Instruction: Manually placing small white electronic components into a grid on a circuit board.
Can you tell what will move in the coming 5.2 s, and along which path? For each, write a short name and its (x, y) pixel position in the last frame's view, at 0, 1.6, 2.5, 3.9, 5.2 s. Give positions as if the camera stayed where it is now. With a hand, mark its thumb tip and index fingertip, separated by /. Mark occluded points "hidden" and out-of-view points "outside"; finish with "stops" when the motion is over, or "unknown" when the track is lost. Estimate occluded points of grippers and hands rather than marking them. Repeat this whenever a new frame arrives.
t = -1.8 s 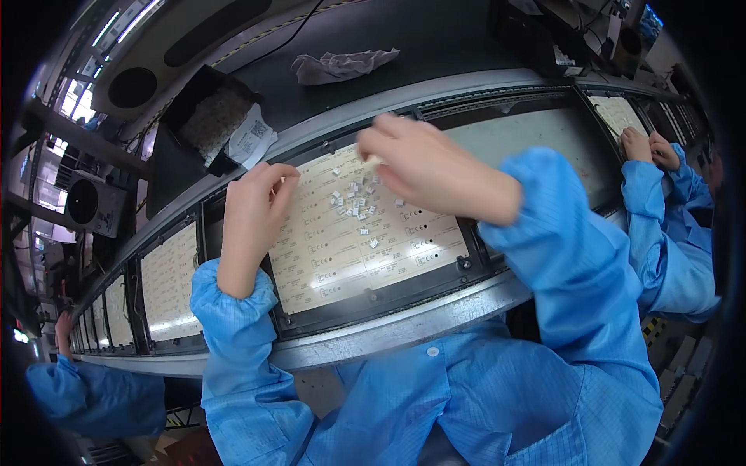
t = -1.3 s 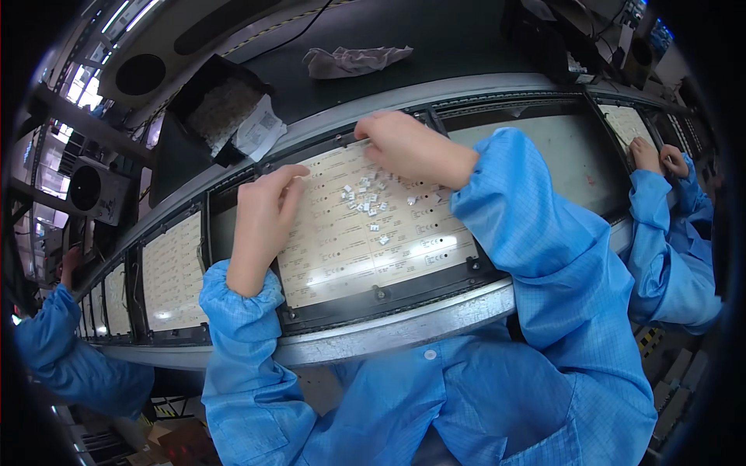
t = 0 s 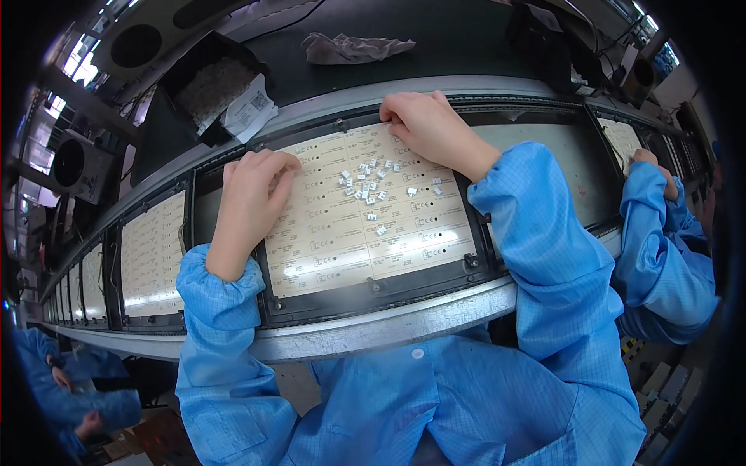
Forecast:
small white connector: (388, 122) (411, 134) (410, 136) (419, 129) (419, 129)
small white connector: hidden (357, 185) (331, 160) (321, 165) (336, 162)
left hand: (290, 174)/(292, 171) (344, 185)/(355, 175) (325, 171)/(327, 167) (314, 172)/(316, 166) (327, 168)/(331, 159)
right hand: (389, 126)/(388, 121) (412, 134)/(407, 130) (419, 135)/(411, 133) (427, 178)/(430, 172) (417, 156)/(416, 148)

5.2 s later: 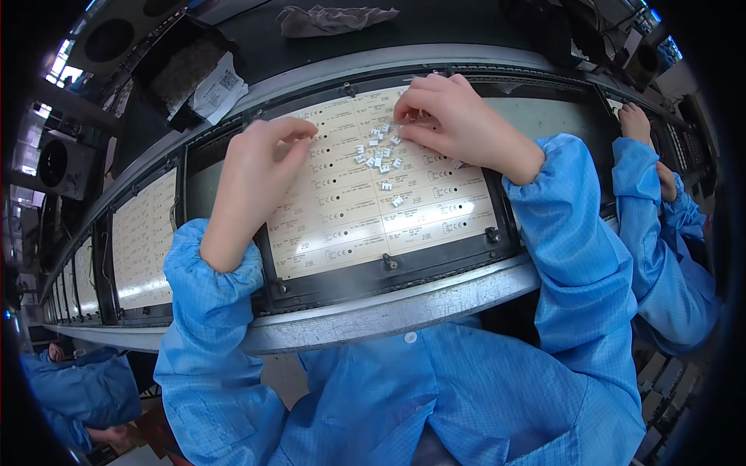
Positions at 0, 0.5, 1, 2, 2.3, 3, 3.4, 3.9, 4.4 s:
small white connector: (315, 135) (301, 155) (306, 153) hidden hidden hidden hidden hidden hidden
small white connector: (400, 123) (402, 106) (417, 91) (439, 111) (440, 127) hidden hidden hidden hidden
small white connector: hidden hidden hidden hidden hidden (410, 134) (427, 133) (451, 127) (449, 141)
left hand: (304, 142)/(309, 132) (288, 158)/(296, 148) (294, 159)/(300, 152) (378, 151)/(381, 143) (328, 144)/(329, 135) (320, 165)/(324, 159) (320, 169)/(326, 164) (331, 172)/(337, 167) (399, 146)/(410, 136)
right hand: (405, 127)/(403, 118) (407, 115)/(410, 109) (419, 95)/(419, 85) (446, 114)/(434, 108) (449, 126)/(438, 120) (420, 138)/(420, 127) (428, 139)/(428, 128) (456, 130)/(447, 120) (455, 145)/(450, 136)

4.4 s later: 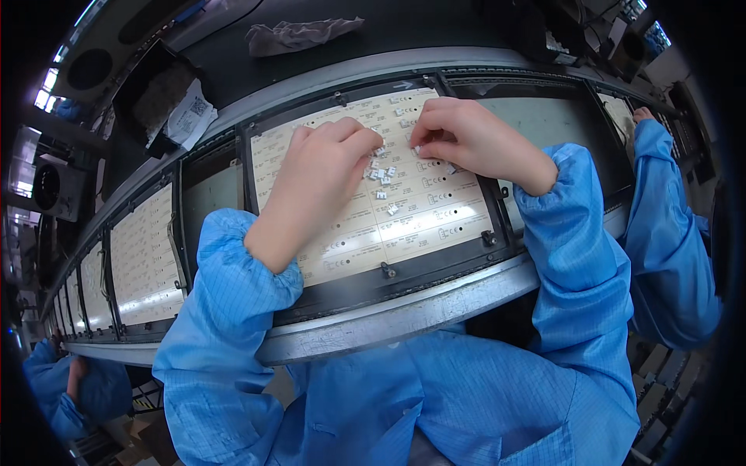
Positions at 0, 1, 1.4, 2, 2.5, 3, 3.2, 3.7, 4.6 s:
small white connector: (379, 150) (277, 170) (304, 180) (318, 193) hidden hidden hidden hidden hidden
small white connector: hidden (391, 146) (397, 137) (407, 126) (434, 127) (442, 151) (439, 155) (430, 163) hidden
small white connector: hidden hidden hidden hidden hidden (382, 133) (384, 132) (347, 130) (339, 198)
left hand: (364, 159)/(374, 147) (270, 175)/(280, 171) (291, 192)/(296, 183) (303, 203)/(311, 195) (323, 196)/(327, 187) (380, 139)/(370, 134) (380, 140)/(372, 135) (340, 136)/(335, 129) (326, 205)/(330, 197)
right hand: (423, 152)/(418, 144) (404, 155)/(390, 140) (402, 143)/(398, 138) (416, 130)/(409, 126) (440, 129)/(435, 123) (450, 152)/(440, 150) (445, 157)/(438, 149) (435, 163)/(431, 156) (467, 156)/(463, 152)

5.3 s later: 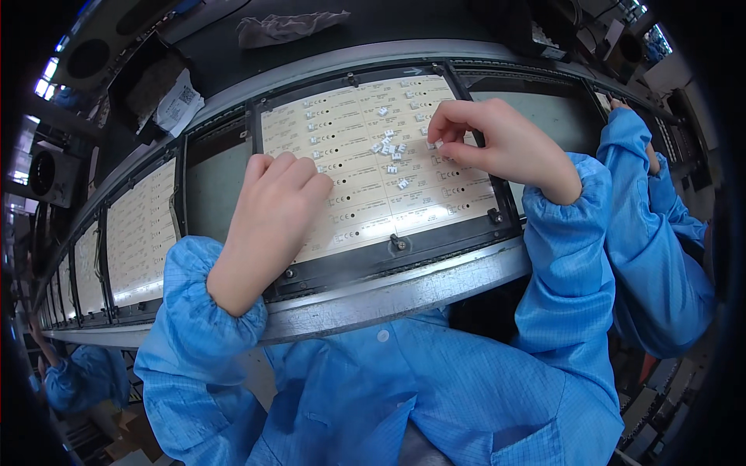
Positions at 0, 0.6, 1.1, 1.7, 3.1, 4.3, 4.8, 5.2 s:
cream circuit board in black carrier: (140, 235) (140, 235) (140, 235) (140, 235) (173, 222) (293, 169) (278, 189) (295, 178)
small white connector: (438, 143) (434, 158) (436, 156) hidden hidden hidden hidden hidden
left hand: (313, 201)/(320, 191) (338, 179)/(337, 168) (370, 148)/(371, 144) (244, 183)/(240, 149) (110, 263)/(114, 269) (175, 90)/(182, 83) (177, 82)/(171, 80) (268, 56)/(262, 64)
right hand: (443, 148)/(436, 140) (441, 159)/(438, 153) (443, 158)/(442, 151) (446, 161)/(436, 147) (356, 193)/(350, 193) (387, 122)/(385, 122) (383, 130)/(382, 127) (427, 113)/(427, 113)

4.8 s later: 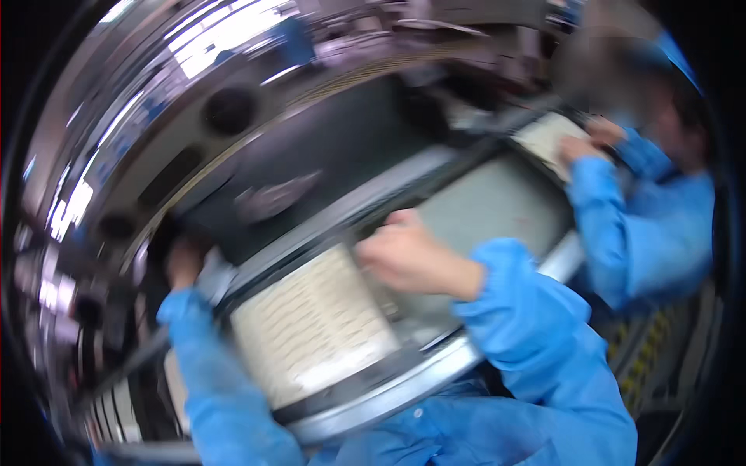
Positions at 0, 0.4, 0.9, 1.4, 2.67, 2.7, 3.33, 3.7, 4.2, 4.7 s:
cream circuit board in black carrier: (312, 325) (327, 312) stops
handful of small white components: hidden (263, 245) (311, 303) (325, 303) stops
small white connector: hidden hidden hidden hidden (278, 287) (278, 287) (270, 286) (284, 274) stops
small white connector: hidden hidden hidden hidden hidden hidden hidden hidden (313, 276) (331, 248)
left hand: (207, 239)/(201, 237) (279, 221)/(276, 227) (337, 292)/(325, 282) (293, 288)/(293, 275) (280, 289)/(278, 281) (279, 289)/(278, 282) (269, 288)/(270, 282) (280, 276)/(280, 268) stops
right hand: (378, 263)/(377, 261) (407, 237)/(406, 238) (340, 264)/(339, 261) (409, 335)/(406, 326) (346, 232)/(344, 228) (346, 231)/(344, 228) (349, 230)/(346, 227) (342, 242)/(337, 233) (317, 276)/(319, 272) (335, 252)/(333, 249)

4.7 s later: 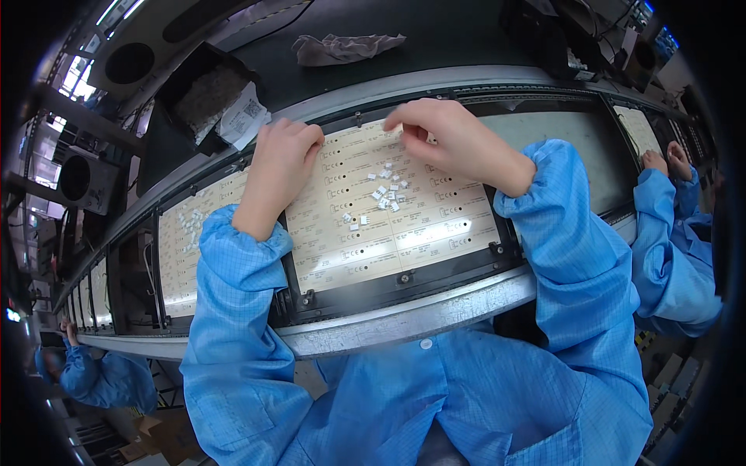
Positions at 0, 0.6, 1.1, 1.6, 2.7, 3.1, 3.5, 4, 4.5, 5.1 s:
small white connector: (397, 128) (418, 115) (424, 109) (423, 111) (427, 118) (427, 123) hidden hidden hidden hidden
small white connector: (347, 217) (358, 216) (343, 176) (331, 155) (319, 125) (329, 132) (337, 136) (339, 145) (340, 144) hidden
small white connector: hidden hidden hidden hidden hidden (408, 153) (409, 154) (421, 148) (425, 145) (420, 153)
left hand: (316, 147)/(318, 143) (346, 220)/(351, 214) (332, 189)/(333, 183) (328, 162)/(328, 160) (312, 130)/(313, 121) (322, 134)/(323, 127) (333, 139)/(333, 132) (333, 145)/(336, 138) (339, 147)/(340, 140) (321, 407)/(344, 368)
right hand: (402, 135)/(399, 130) (427, 114)/(418, 109) (424, 111)/(426, 105) (426, 115)/(423, 109) (431, 119)/(429, 113) (433, 121)/(432, 119) (414, 159)/(405, 153) (428, 151)/(425, 143) (435, 151)/(432, 144) (425, 155)/(420, 148)

